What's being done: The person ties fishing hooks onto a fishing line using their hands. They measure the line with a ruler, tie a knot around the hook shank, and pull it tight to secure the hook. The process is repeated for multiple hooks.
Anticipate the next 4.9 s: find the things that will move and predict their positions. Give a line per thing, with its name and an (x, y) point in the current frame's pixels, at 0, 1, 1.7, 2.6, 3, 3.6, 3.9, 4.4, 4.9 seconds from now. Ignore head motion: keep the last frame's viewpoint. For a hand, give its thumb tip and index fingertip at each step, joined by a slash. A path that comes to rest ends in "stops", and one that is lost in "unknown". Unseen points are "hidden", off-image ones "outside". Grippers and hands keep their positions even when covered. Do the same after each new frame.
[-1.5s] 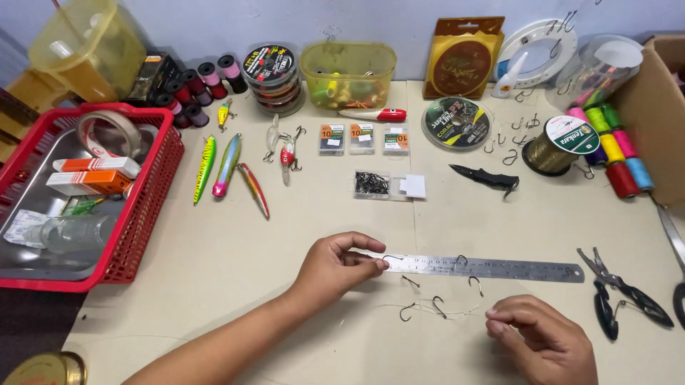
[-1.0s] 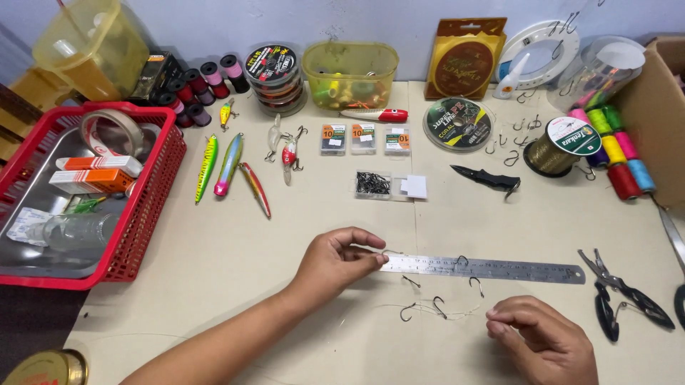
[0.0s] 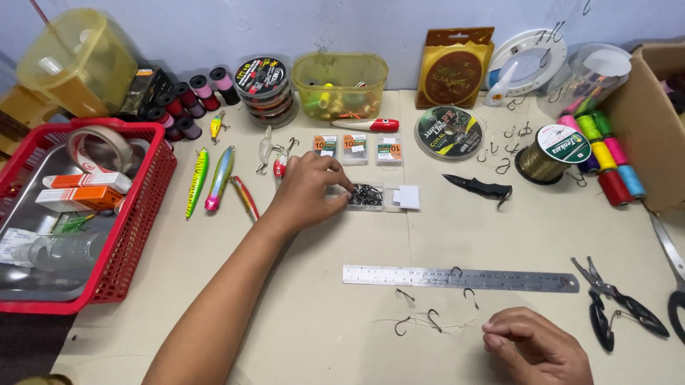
black fishing hook: hidden hidden (363, 179) (364, 270) (364, 265) (368, 268) (368, 267) (369, 268) (371, 272)
left hand: (346, 195)/(352, 192) (359, 194)/(358, 192) (356, 167)/(359, 162) (360, 271)/(362, 258) (362, 273)/(365, 257) (364, 274)/(366, 255) (363, 271)/(366, 255) (363, 273)/(365, 254) (365, 274)/(367, 265)

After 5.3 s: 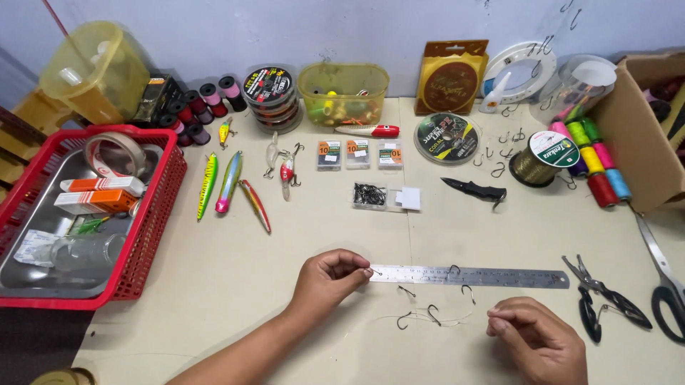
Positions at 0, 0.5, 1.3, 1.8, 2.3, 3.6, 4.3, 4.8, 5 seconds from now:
black fishing hook: (376, 272) (377, 280) (371, 278) (374, 261) (370, 270) (364, 256) (362, 260) (360, 260) (366, 250)
left hand: (368, 271)/(368, 268) (371, 278)/(370, 275) (362, 274)/(373, 273) (365, 270)/(373, 262) (368, 269)/(371, 266) (361, 262)/(369, 250) (364, 264)/(373, 255) (362, 262)/(371, 257) (362, 259)/(367, 244)
right hand: (493, 322)/(492, 322) (491, 320)/(489, 326) (490, 322)/(487, 325) (493, 317)/(490, 320) (493, 317)/(490, 318) (493, 319)/(492, 319) (493, 320)/(492, 320) (491, 318)/(490, 318) (503, 312)/(502, 311)

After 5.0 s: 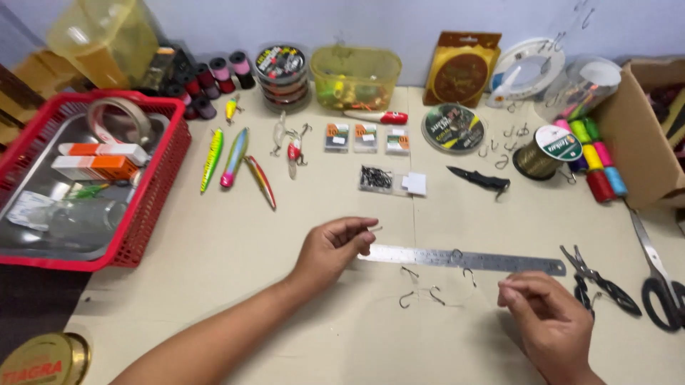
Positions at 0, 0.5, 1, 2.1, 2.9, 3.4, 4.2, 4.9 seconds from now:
clear fishing line with tied hooks: (436, 291) (456, 288) (427, 206) (421, 229) (423, 234) (425, 237) (418, 238) (433, 239)
black fishing hook: (376, 229) (421, 162) (423, 147) (435, 152) (437, 155) (431, 160) (431, 165) (438, 153)
left hand: (372, 237)/(377, 224) (415, 170)/(421, 164) (417, 140)/(420, 134) (425, 155)/(427, 147) (424, 158)/(430, 152) (424, 163)/(426, 144) (421, 165)/(421, 161) (416, 167)/(416, 166)
right hand: (508, 292)/(507, 292) (505, 214)/(506, 214) (455, 146)/(455, 141) (446, 157)/(448, 152) (436, 165)/(438, 153) (444, 167)/(445, 155) (434, 171)/(429, 164) (445, 172)/(440, 172)

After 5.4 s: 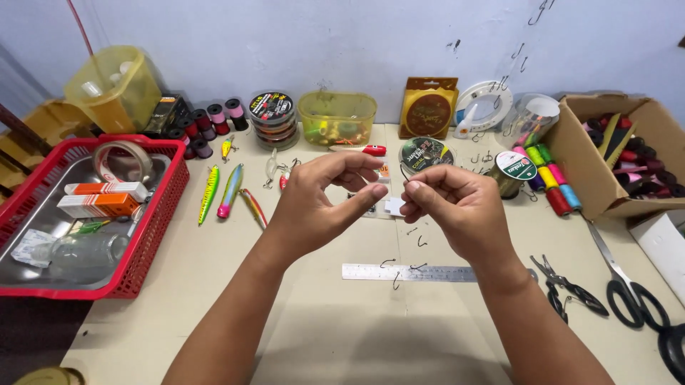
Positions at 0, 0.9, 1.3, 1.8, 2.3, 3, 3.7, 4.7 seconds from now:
black fishing hook: (404, 172) (391, 181) (384, 185) (386, 186) (378, 201) (388, 200) (381, 192) (386, 189)
left hand: (386, 190)/(379, 165) (373, 191)/(373, 189) (373, 186)/(375, 187) (374, 188)/(374, 186) (374, 187)/(376, 188) (377, 199)/(384, 184) (372, 183)/(379, 171) (372, 186)/(382, 175)
right hand: (412, 187)/(407, 187) (403, 192)/(399, 194) (398, 198)/(392, 197) (402, 194)/(395, 197) (395, 208)/(386, 210) (399, 201)/(394, 208) (399, 198)/(396, 201) (404, 195)/(397, 197)

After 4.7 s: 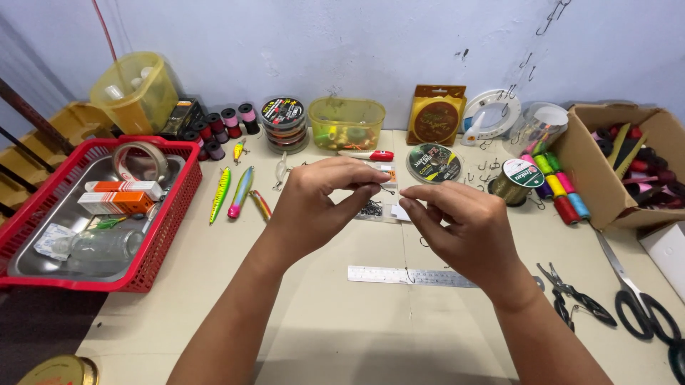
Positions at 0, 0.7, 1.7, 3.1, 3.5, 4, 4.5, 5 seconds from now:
clear fishing line with tied hooks: (409, 246) (412, 258) (410, 261) (416, 265) (402, 259) (381, 265) (381, 272) (383, 271)
black fishing hook: (391, 190) (402, 192) (395, 198) (390, 196) (382, 193) (380, 192) (401, 211) (417, 200)
left hand: (377, 187)/(387, 177) (375, 177)/(388, 176) (386, 193)/(393, 192) (376, 191)/(385, 192) (371, 189)/(377, 187) (378, 183)/(383, 178) (400, 210)/(412, 187) (413, 212)/(416, 202)
right hand: (409, 196)/(402, 198) (421, 197)/(413, 197) (403, 204)/(395, 206) (411, 201)/(405, 198) (400, 212)/(393, 206) (413, 204)/(402, 202) (405, 215)/(403, 210) (427, 198)/(427, 199)

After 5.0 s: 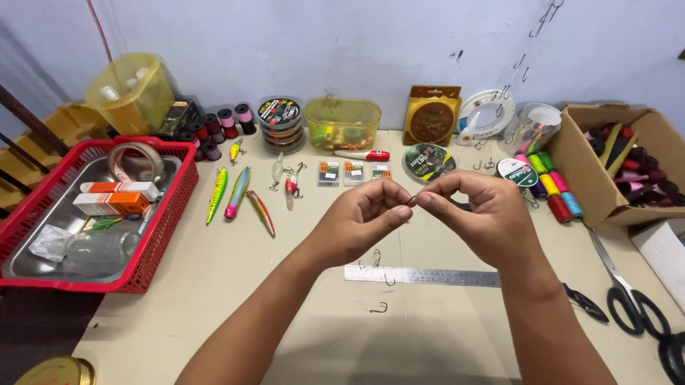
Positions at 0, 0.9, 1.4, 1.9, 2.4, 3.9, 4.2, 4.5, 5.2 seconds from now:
clear fishing line with tied hooks: (379, 269) (357, 271) (343, 282) (336, 293) (309, 284) (314, 310) stops
black fishing hook: (412, 199) (403, 204) (394, 221) (387, 237) (369, 254) (381, 268) stops
left hand: (409, 211)/(412, 202) (383, 199)/(389, 197) (383, 218)/(390, 216) (369, 238)/(375, 234) (334, 256)/(344, 252) (338, 268)/(341, 265) stops
right hand: (422, 197)/(422, 198) (426, 196)/(418, 185) (401, 226)/(398, 226) (398, 235)/(398, 240) (381, 253)/(379, 254) (388, 268)/(387, 268) stops

